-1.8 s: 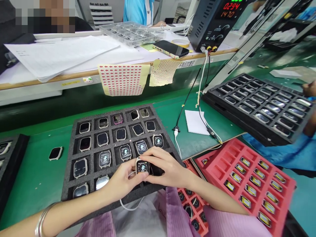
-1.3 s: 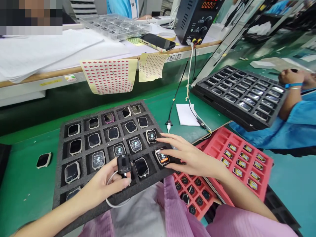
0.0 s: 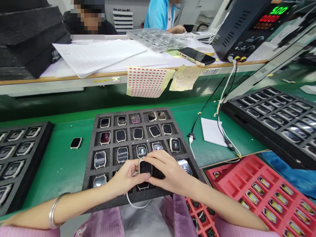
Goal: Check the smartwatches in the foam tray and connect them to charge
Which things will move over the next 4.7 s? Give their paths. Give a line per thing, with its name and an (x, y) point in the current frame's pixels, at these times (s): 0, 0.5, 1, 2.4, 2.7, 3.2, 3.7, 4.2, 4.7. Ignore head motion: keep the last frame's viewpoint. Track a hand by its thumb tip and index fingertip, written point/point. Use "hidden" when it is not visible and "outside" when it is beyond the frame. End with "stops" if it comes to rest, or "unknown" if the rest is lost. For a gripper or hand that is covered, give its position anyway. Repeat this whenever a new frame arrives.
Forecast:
silver smartwatch: (145, 168) (146, 170) (157, 172) hidden (165, 167) stops
silver smartwatch: (143, 186) (143, 186) hidden (119, 171) (118, 174) (118, 176) (119, 178) (122, 180) (123, 180)
left hand: (154, 175)/(152, 172) (153, 175)/(151, 175) (152, 196)/(155, 171) (126, 177)/(129, 166) (125, 177)/(127, 173) (125, 177)/(130, 172) (126, 179)/(131, 173) (128, 182)/(131, 179) (129, 183)/(131, 181)
right hand: (147, 175)/(142, 161) (145, 178)/(142, 162) (157, 181)/(152, 162) (125, 174)/(117, 166) (123, 179)/(116, 167) (122, 182)/(116, 166) (122, 185)/(117, 169) (123, 188)/(119, 171) (124, 190)/(121, 172)

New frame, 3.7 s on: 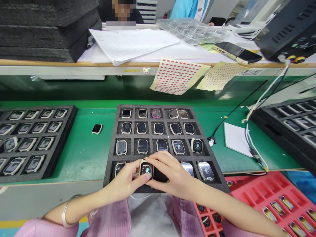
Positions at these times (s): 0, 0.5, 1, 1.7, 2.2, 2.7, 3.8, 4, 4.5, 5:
silver smartwatch: (146, 170) (148, 173) (149, 174) (164, 171) hidden hidden hidden hidden hidden (156, 170)
silver smartwatch: hidden hidden hidden (141, 171) (140, 171) (133, 166) (130, 171) (130, 172) (132, 173) (140, 170)
left hand: (152, 173)/(155, 168) (153, 176)/(154, 174) (154, 177)/(154, 175) (131, 165)/(132, 156) (134, 170)/(134, 157) (137, 180)/(139, 160) (136, 172)/(139, 171) (136, 173)/(138, 174) (137, 176)/(138, 176) (130, 177)/(130, 160)
right hand: (148, 177)/(145, 161) (149, 181)/(146, 164) (150, 183)/(147, 165) (161, 178)/(157, 168) (141, 174)/(141, 163) (140, 168)/(135, 159) (131, 177)/(128, 161) (131, 177)/(128, 162) (133, 178)/(130, 164) (140, 178)/(138, 162)

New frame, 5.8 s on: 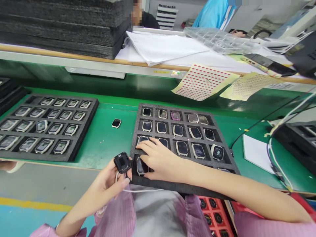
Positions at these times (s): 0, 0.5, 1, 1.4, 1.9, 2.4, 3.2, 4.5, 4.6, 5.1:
silver smartwatch: hidden hidden (164, 173) (164, 173) (164, 173) (164, 173) (164, 173) (167, 174) (164, 170) (181, 172)
silver smartwatch: (142, 166) (141, 165) (145, 170) (145, 170) (145, 170) (145, 171) (146, 168) (143, 168) (143, 166) (152, 167)
black charging puck with white cable: (122, 162) hidden hidden hidden hidden hidden (130, 168) (253, 156) stops
left hand: (128, 175)/(131, 159) (146, 176)/(149, 162) (151, 173)/(151, 170) (152, 173)/(151, 171) (152, 174)/(152, 172) (152, 174)/(151, 172) (149, 181)/(143, 164) (145, 167)/(142, 160) (144, 167)/(143, 161) (158, 166)/(155, 166)
right hand: (145, 172)/(145, 162) (146, 172)/(138, 161) (147, 177)/(141, 163) (147, 176)/(141, 163) (147, 177)/(142, 163) (147, 177)/(142, 165) (147, 177)/(144, 159) (179, 180)/(173, 179) (171, 174)/(166, 173) (179, 172)/(176, 170)

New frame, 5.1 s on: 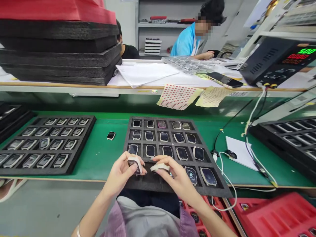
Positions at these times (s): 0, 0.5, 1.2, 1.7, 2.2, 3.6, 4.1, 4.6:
silver smartwatch: (135, 165) (143, 163) (145, 167) (145, 170) (142, 170) (142, 169) (147, 163) (148, 167)
left hand: (138, 162)/(137, 163) (151, 164)/(148, 156) (150, 171)/(149, 157) (149, 174)/(149, 161) (148, 173)/(147, 161) (148, 172)/(146, 159) (147, 165)/(147, 152) (148, 167)/(150, 157)
right hand: (157, 167)/(155, 166) (169, 159)/(160, 150) (168, 166)/(161, 154) (166, 171)/(159, 160) (167, 170)/(160, 159) (168, 168)/(161, 158) (167, 166)/(162, 151) (166, 166)/(161, 156)

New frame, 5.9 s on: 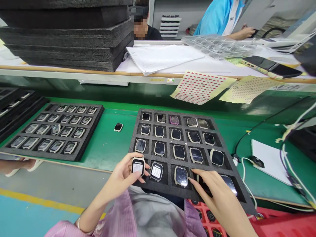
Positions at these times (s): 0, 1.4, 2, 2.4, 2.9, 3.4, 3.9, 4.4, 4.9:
silver smartwatch: (204, 182) (264, 209) (249, 193) (242, 190) (240, 194) (237, 193) (235, 192) (233, 192) (227, 192)
silver smartwatch: (181, 176) (207, 186) (203, 184) (197, 182) (197, 185) (196, 186) (195, 185) (196, 183) (199, 183)
left hand: (142, 170)/(143, 155) (228, 184)/(219, 180) (213, 186)/(200, 168) (202, 184)/(196, 166) (200, 187)/(200, 174) (198, 187)/(197, 174) (201, 187)/(197, 173) (205, 187)/(195, 170) (196, 181)/(196, 168)
right hand: (195, 180)/(192, 172) (255, 203)/(229, 179) (248, 194)/(231, 171) (245, 195)/(229, 172) (244, 198)/(223, 176) (243, 196)/(222, 174) (242, 196)/(221, 174) (242, 196)/(222, 172) (235, 193)/(221, 168)

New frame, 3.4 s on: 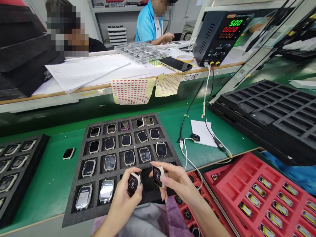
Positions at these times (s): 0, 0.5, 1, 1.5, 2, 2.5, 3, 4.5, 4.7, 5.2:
silver smartwatch: (170, 165) (170, 165) (170, 165) (170, 165) (170, 165) (169, 167) (167, 170) (140, 145) (134, 148) (134, 150)
silver smartwatch: (158, 176) (158, 175) (158, 176) (156, 177) (157, 178) (150, 182) (151, 175) stops
silver smartwatch: (134, 184) (132, 183) (132, 181) (134, 180) (135, 182) (129, 183) (129, 183) (121, 179) stops
silver smartwatch: (88, 168) (88, 168) (88, 168) (88, 168) (88, 168) (88, 168) (88, 168) (90, 151) (98, 151) (101, 155)
left hand: (139, 183)/(139, 169) (140, 182)/(138, 169) (141, 181)/(136, 167) (132, 179)/(135, 166) (136, 183)/(138, 169) (131, 183)/(132, 169) (132, 181)/(133, 169) (91, 145)/(99, 141) (105, 150)/(109, 142) (108, 157)/(109, 143)
right hand: (161, 177)/(151, 162) (161, 176)/(151, 162) (162, 176)/(152, 160) (158, 176)/(152, 157) (156, 177)/(151, 159) (154, 191)/(144, 169) (169, 172)/(167, 164) (133, 143)/(128, 135) (129, 145)/(124, 138) (131, 149)/(124, 139)

